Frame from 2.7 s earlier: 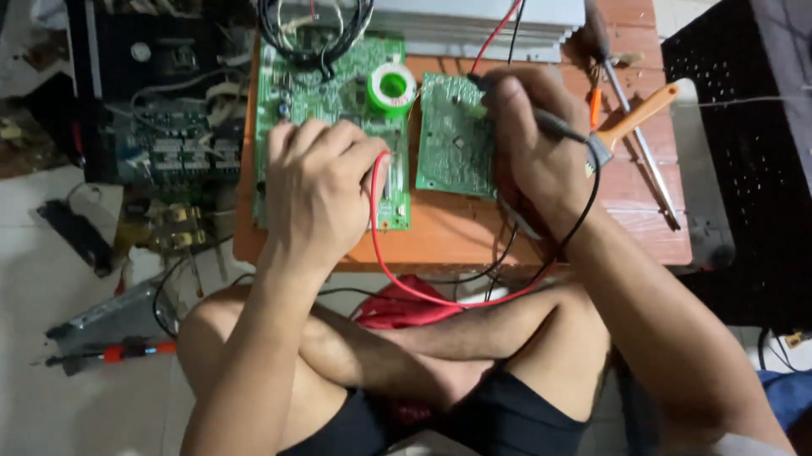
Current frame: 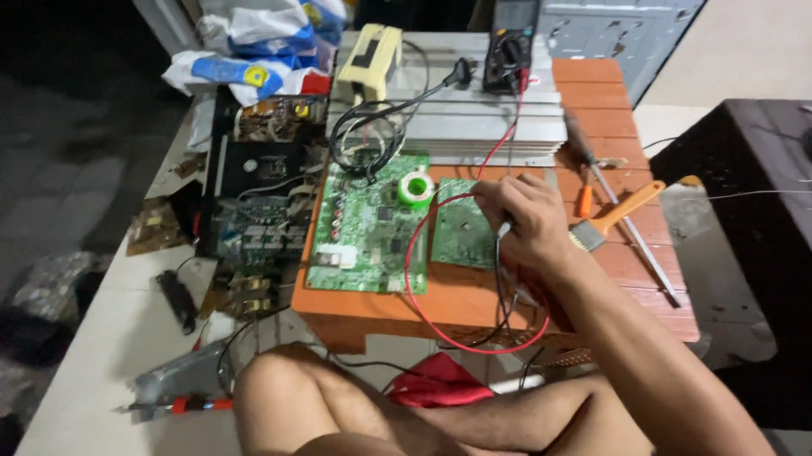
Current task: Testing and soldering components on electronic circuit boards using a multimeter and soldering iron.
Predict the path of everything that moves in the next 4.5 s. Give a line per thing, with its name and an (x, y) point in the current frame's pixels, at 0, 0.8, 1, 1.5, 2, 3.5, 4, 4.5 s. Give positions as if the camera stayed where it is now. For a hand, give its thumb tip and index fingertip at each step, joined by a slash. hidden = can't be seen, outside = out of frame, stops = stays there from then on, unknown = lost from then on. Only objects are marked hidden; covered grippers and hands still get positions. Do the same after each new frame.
red multimeter probe with lead: (477, 194) (473, 192) (416, 181) (402, 222) (398, 248) stops
black multimeter probe with lead: (505, 227) (520, 224) (546, 208) (506, 201) (483, 223) (484, 227) stops
right hand: (482, 196)/(480, 198) (490, 191)/(481, 195) (537, 179)/(502, 181) (469, 196)/(465, 180) (452, 225)/(447, 225) (452, 233)/(448, 231) stops

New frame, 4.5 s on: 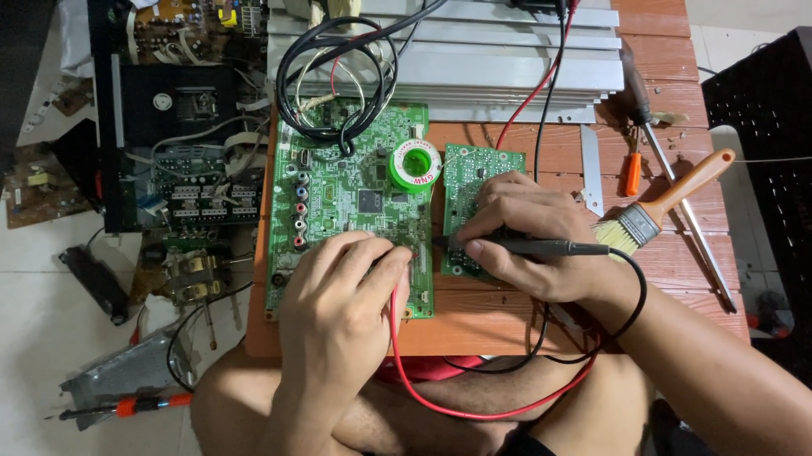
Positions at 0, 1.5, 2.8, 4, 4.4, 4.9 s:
red multimeter probe with lead: (398, 272) (373, 234) (378, 235) stops
black multimeter probe with lead: (524, 247) (493, 248) (489, 249) stops
left hand: (398, 264)/(404, 250) (374, 241)/(371, 229) (376, 244)/(374, 232) stops
right hand: (471, 250)/(469, 247) (461, 260)/(443, 234) (454, 261)/(437, 234) stops

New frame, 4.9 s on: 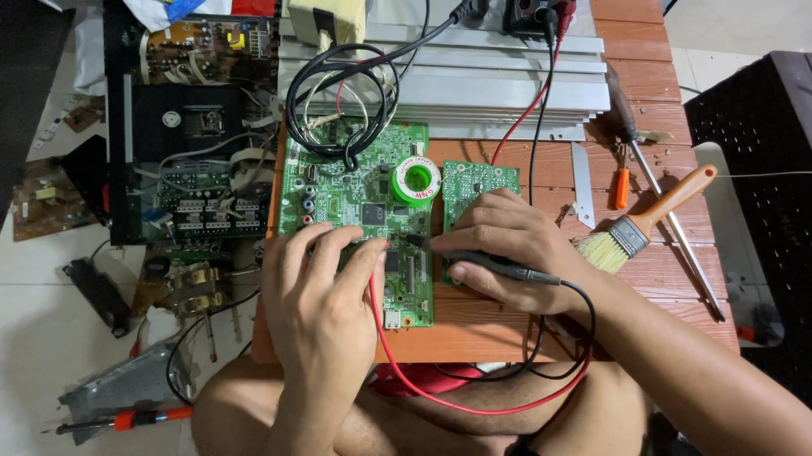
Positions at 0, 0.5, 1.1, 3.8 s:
right hand: (454, 272)/(437, 248) (459, 268)/(441, 248) (457, 273)/(438, 253) (454, 242)/(454, 237)

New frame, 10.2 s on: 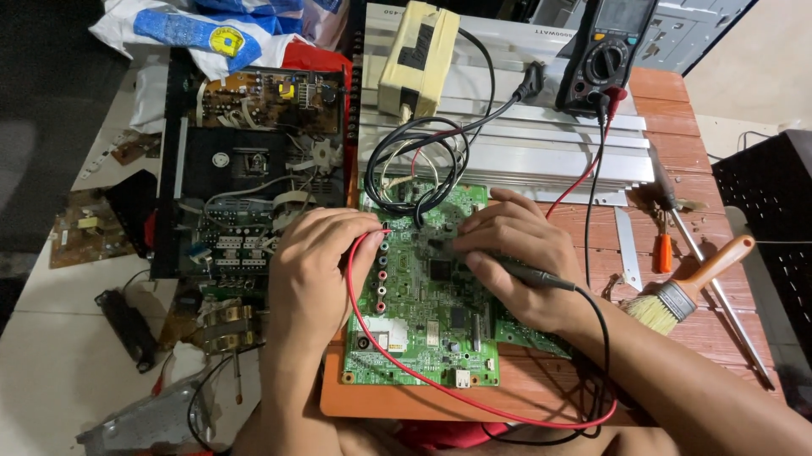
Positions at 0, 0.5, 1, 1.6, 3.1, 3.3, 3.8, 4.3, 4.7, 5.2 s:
red multimeter probe with lead: (373, 233) (373, 235) (385, 243) hidden hidden hidden (584, 237) stops
black multimeter probe with lead: (510, 266) (504, 271) (532, 270) (592, 246) stops
flat metal cutter blade: (627, 248) (627, 248) (627, 248) (627, 248) (627, 248) (627, 248) (627, 248) (609, 216) (599, 224) (635, 201)
left hand: (380, 231)/(378, 229) (379, 235)/(377, 232) (375, 247)/(374, 235) (379, 330)/(387, 322) (482, 238)/(497, 210) (493, 271)/(504, 236) (374, 336)/(356, 303) (338, 367)/(327, 330) (347, 366)/(335, 330) (361, 361)/(346, 336)
right hand: (465, 253)/(453, 248) (461, 259)/(452, 254) (537, 272)/(494, 250) (715, 249)/(716, 186) (780, 302)/(758, 291) outside (766, 258)/(764, 231) (604, 240)/(620, 234) (622, 237)/(617, 221) (632, 223)/(633, 218)

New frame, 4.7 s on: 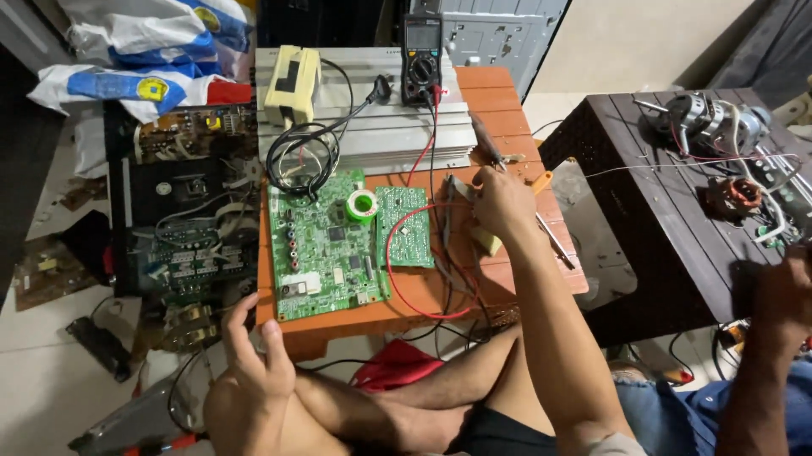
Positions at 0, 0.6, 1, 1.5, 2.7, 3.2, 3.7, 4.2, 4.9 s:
red multimeter probe with lead: (449, 204) (449, 204) (449, 204) (449, 204) (449, 204) (449, 204) (449, 204) (449, 204) (487, 232)
flat metal cutter blade: (467, 191) (482, 170) (484, 171) (465, 186) (468, 188) (471, 185) (511, 221) (550, 254) (601, 260)
green solder wire spool: (362, 205) (362, 205) (362, 205) (356, 208) (393, 122) (387, 131) stops
small green circuit board: (405, 227) (405, 227) (405, 227) (405, 227) (405, 227) (405, 227) (393, 234) (411, 234) (433, 231)
left hand: (270, 324)/(257, 298) (277, 314)/(261, 296) (373, 235)/(363, 234) (376, 222)/(376, 229) (401, 134)/(388, 118) (384, 195)/(375, 179) (432, 290)/(405, 258) (477, 286)/(462, 253) (507, 227)/(510, 225)
right hand: (488, 199)/(483, 188) (487, 186)/(490, 183) (483, 190)/(489, 189) (468, 200)/(473, 199) (471, 199)/(477, 200) (472, 199)/(479, 201) (512, 235)/(511, 236) (548, 266)/(549, 265) (580, 280)/(587, 277)

